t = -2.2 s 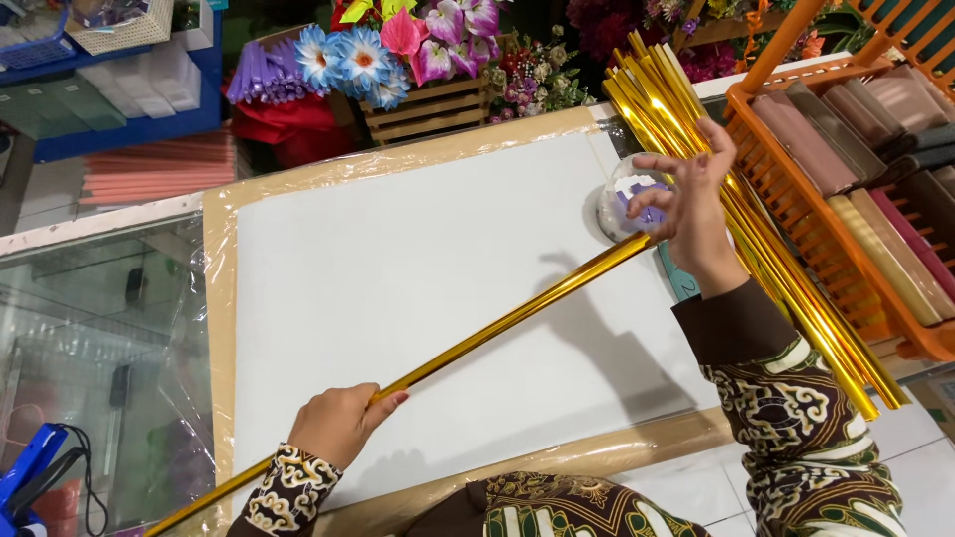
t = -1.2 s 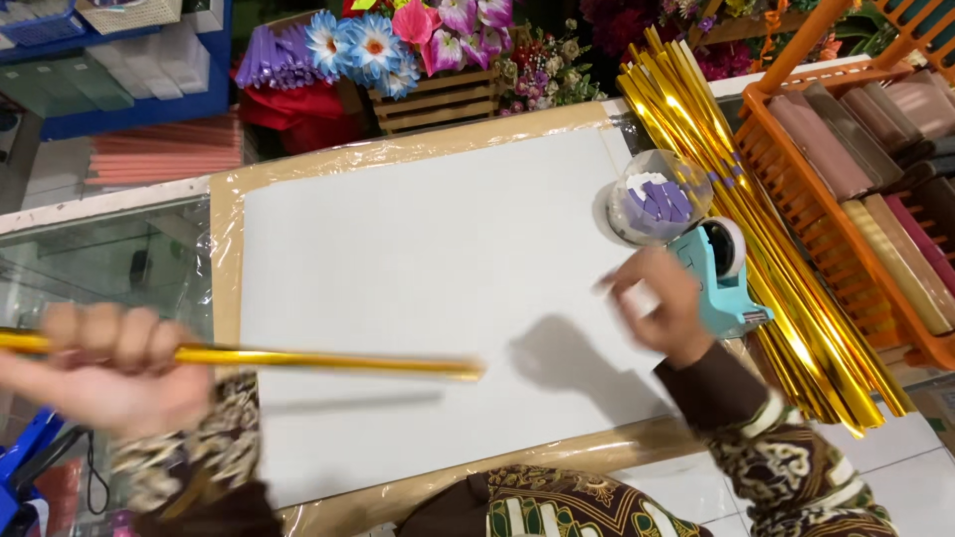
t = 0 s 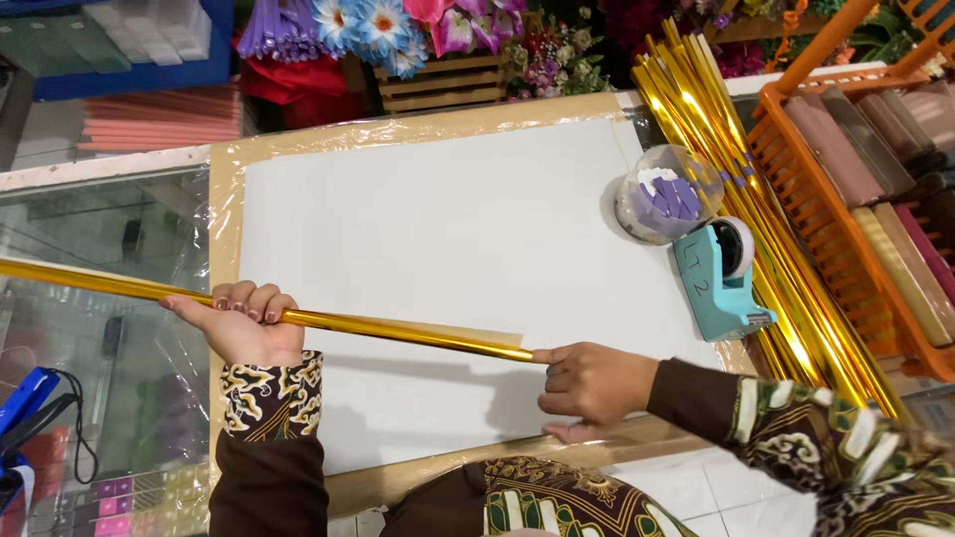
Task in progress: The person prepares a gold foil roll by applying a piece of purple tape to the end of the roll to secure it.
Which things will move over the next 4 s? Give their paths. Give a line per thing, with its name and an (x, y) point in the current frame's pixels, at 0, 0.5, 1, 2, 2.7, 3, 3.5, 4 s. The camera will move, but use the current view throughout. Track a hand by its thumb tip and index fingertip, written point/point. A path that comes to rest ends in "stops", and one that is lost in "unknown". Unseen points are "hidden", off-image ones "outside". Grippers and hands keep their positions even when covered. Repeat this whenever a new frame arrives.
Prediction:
gold foil roll: (246, 309) (237, 315) (242, 307) (171, 304) (387, 357) (371, 366) (382, 362) (427, 387)
left hand: (156, 301)/(224, 312) (142, 316)/(213, 322) (146, 306)/(213, 310) (59, 292)/(145, 309) (359, 387)/(321, 396) (356, 389)/(310, 398) (365, 389)/(321, 399) (397, 399)/(354, 450)
right hand: (542, 424)/(556, 407) (546, 309)/(540, 345) (524, 406)/(541, 398) (531, 314)/(527, 328) (656, 244)/(671, 193) (641, 261)/(638, 199) (650, 194)/(639, 165) (740, 167)/(708, 159)

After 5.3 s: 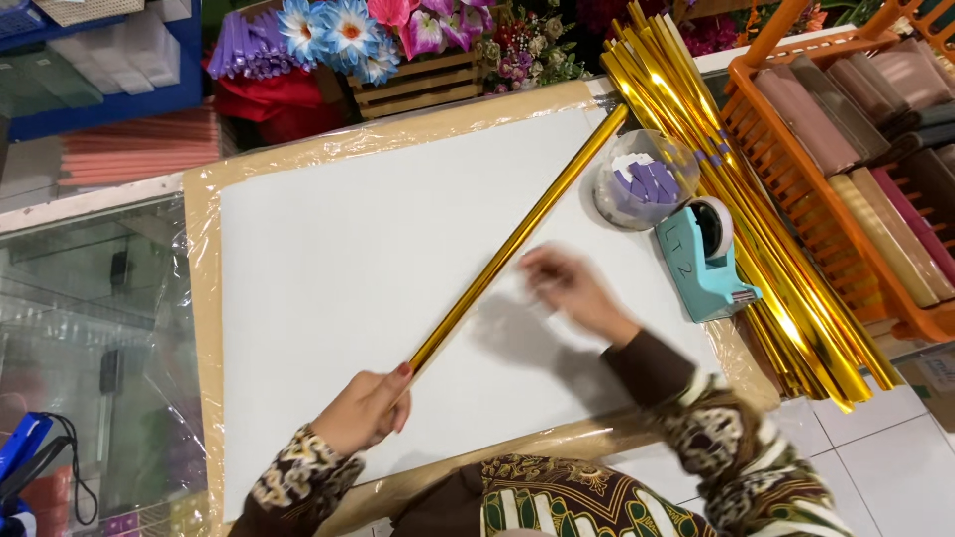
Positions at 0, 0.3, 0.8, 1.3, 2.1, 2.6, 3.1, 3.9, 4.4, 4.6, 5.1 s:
gold foil roll: (425, 351) (465, 326) (469, 319) (479, 308) (446, 314) (436, 309) (446, 298) (443, 295) (451, 293) stops
purple tape strip: hidden hidden hidden hidden hidden (624, 174) (545, 271) (491, 294) (476, 294) stops
left hand: (410, 363)/(397, 428) (451, 348)/(439, 374) (445, 345)/(439, 346) (459, 339)/(459, 334) (431, 343)/(428, 338) (424, 337)/(420, 330) (437, 321)/(433, 313) (441, 307)/(432, 298) (449, 307)/(440, 300) stops
right hand: (556, 294)/(536, 269) (481, 305)/(477, 302) (481, 301)/(479, 302) (488, 289)/(486, 294) (626, 190)/(658, 174) (630, 187)/(630, 178) (548, 267)/(542, 257) (497, 300)/(500, 291) (481, 296)/(492, 299) (477, 293)/(489, 296) (474, 293)/(479, 290)

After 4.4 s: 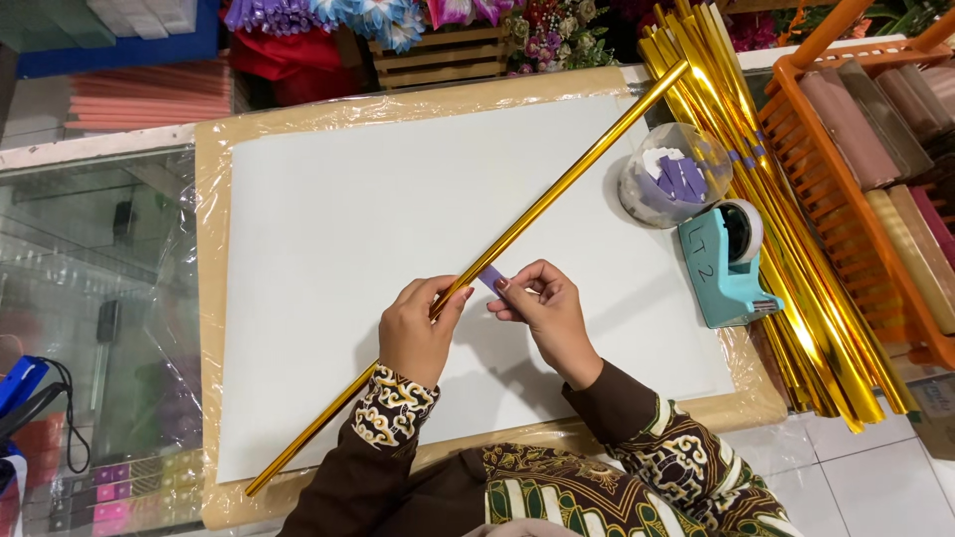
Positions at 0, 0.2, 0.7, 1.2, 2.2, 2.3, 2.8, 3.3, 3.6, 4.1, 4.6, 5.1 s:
gold foil roll: (469, 276) (470, 275) (475, 275) (479, 278) (507, 281) (510, 278) (504, 276) (490, 281) (485, 281) (485, 282) (484, 299) (488, 304)
purple tape strip: (494, 279) (493, 279) (489, 278) (491, 281) (483, 281) (482, 270) (480, 264) (490, 281) (486, 281) (490, 286) (485, 292) (495, 298)
left hand: (465, 290)/(456, 281) (464, 291)/(455, 282) (465, 293)/(457, 284) (468, 296)/(461, 286) (483, 315)/(481, 308) (485, 314)/(481, 307) (478, 309)/(486, 283) (470, 306)/(476, 280) (467, 300)/(471, 276) (469, 300)/(474, 276) (474, 314)/(482, 294) (478, 317)/(481, 294)
right hand: (499, 282)/(510, 286) (496, 278)/(506, 282) (492, 278)/(497, 275) (493, 278)/(498, 275) (494, 295)/(493, 279) (494, 292)/(495, 280) (496, 288)/(500, 285) (519, 282)/(503, 243) (503, 289)/(514, 272) (506, 287)/(502, 297) (491, 289)/(497, 293) (495, 296)/(499, 295)

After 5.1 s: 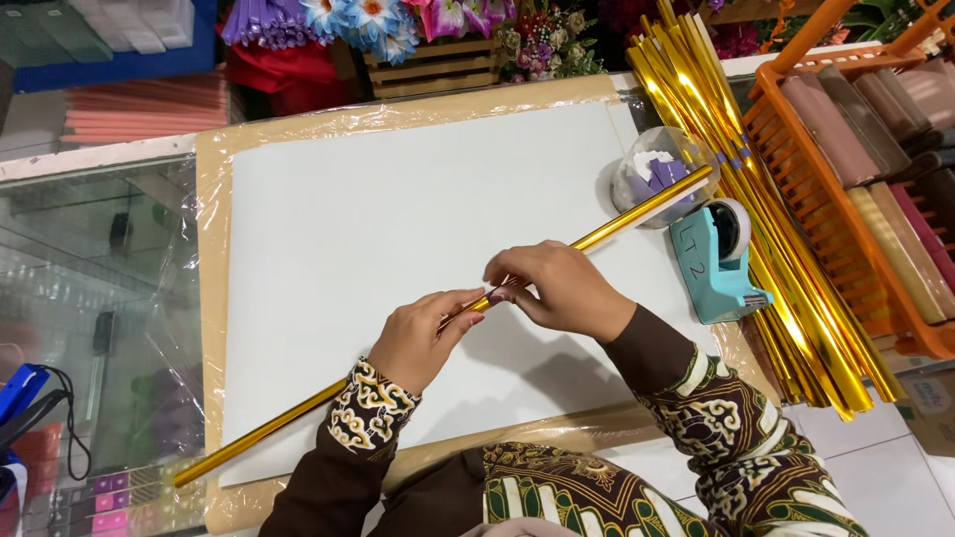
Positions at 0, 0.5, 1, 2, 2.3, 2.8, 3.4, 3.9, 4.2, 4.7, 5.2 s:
purple tape strip: (494, 294) (484, 303) (486, 308) (490, 309) (490, 312) (490, 312) (500, 315) (489, 305) (488, 301) (489, 295) (494, 294)
left hand: (477, 313)/(479, 291) (472, 314)/(474, 302) (478, 314)/(476, 308) (474, 316)/(477, 311) (475, 318)/(477, 314) (475, 318)/(479, 314) (485, 321)/(485, 314) (474, 312)/(476, 305) (473, 312)/(474, 304) (477, 312)/(477, 301) (481, 312)/(483, 298)
right hand: (494, 292)/(498, 291) (490, 300)/(492, 298) (493, 306)/(495, 308) (780, 280)/(781, 279) (760, 284)/(756, 295) (773, 308)/(761, 310) (720, 339)/(722, 341) (500, 319)/(499, 316) (495, 309)/(519, 282) (494, 298)/(529, 295) (496, 295)/(550, 268)

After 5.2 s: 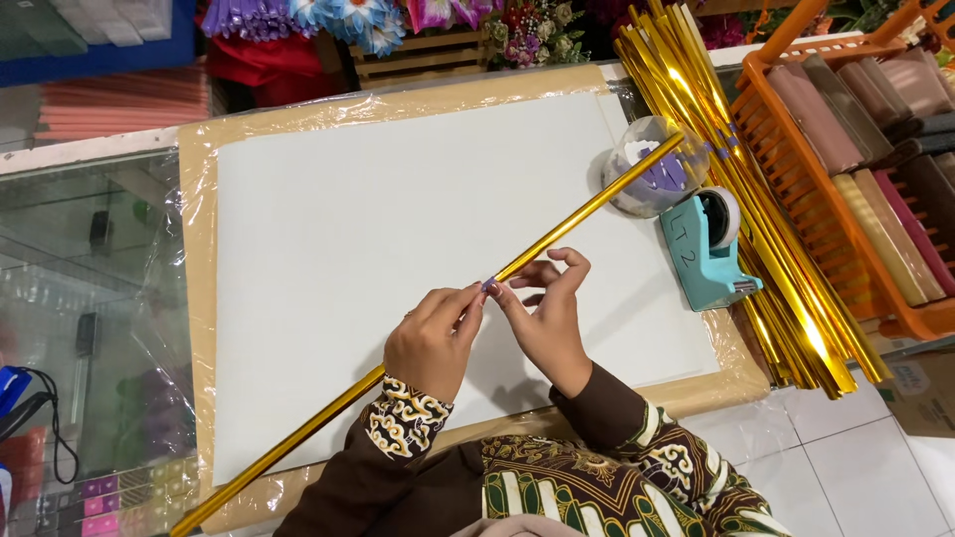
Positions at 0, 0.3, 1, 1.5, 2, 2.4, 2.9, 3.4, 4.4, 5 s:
gold foil roll: (486, 286) (499, 279) (517, 261) (622, 149) (760, 160) (752, 176) hidden hidden hidden hidden
purple tape strip: (489, 285) (502, 276) (517, 261) (622, 149) (739, 118) (740, 149) hidden hidden hidden hidden
left hand: (477, 303)/(478, 289) (481, 306)/(491, 283) (480, 300)/(481, 292) (503, 338)/(499, 303) (479, 410)/(486, 338) (487, 433)/(495, 343) (486, 422)/(494, 362) (465, 380)/(455, 379) (432, 400)/(430, 378) (421, 381)/(397, 378)
right hand: (492, 286)/(544, 258) (500, 283)/(554, 262) (525, 254)/(502, 254) (521, 282)/(516, 274) (819, 255)/(815, 237) (795, 254)/(808, 241) (529, 411)/(526, 374) (531, 361)/(531, 358) (563, 345)/(565, 334) (529, 348)/(543, 344)

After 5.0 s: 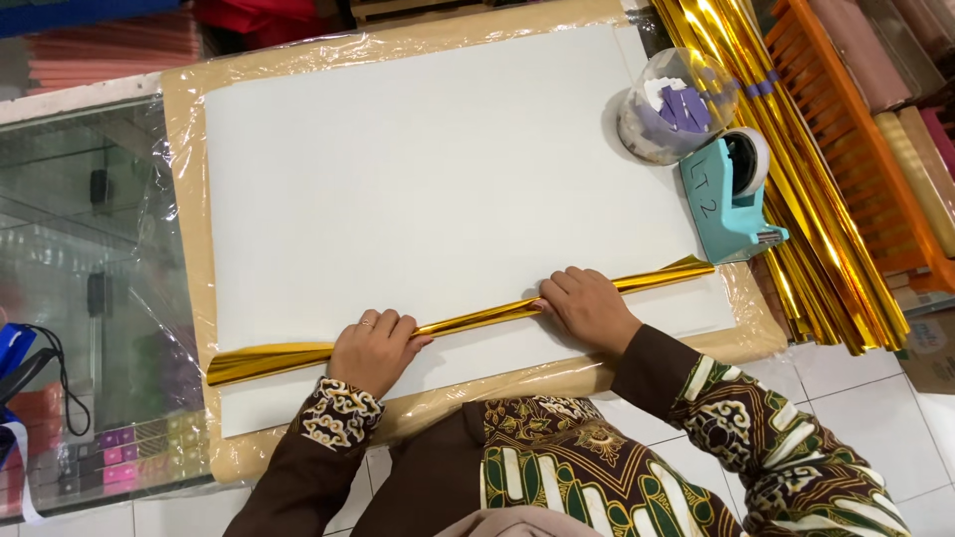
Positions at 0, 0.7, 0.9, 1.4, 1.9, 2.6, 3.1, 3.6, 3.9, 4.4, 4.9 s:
white-backed gold foil sheet: (445, 209) (443, 203) (442, 204) (441, 201) (445, 197) (443, 193) (444, 196) (449, 198) (441, 214) (445, 231) (445, 244)
left hand: (426, 336)/(401, 333) (351, 335)/(325, 341) (348, 325)/(320, 333) (465, 321)/(440, 301) (467, 312)/(439, 295) (459, 298)/(437, 281) (441, 292)/(432, 277) (449, 285)/(430, 275) (449, 299)/(429, 271) (446, 313)/(438, 279) (445, 315)/(429, 290)
right hand: (536, 302)/(550, 298) (538, 292)/(552, 290) (535, 290)/(549, 291) (532, 283)/(543, 284) (513, 304)/(529, 283) (500, 292)/(514, 266) (514, 264)/(522, 256) (496, 287)/(516, 261) (493, 288)/(513, 264) (481, 296)/(502, 272) (475, 301)/(500, 273)

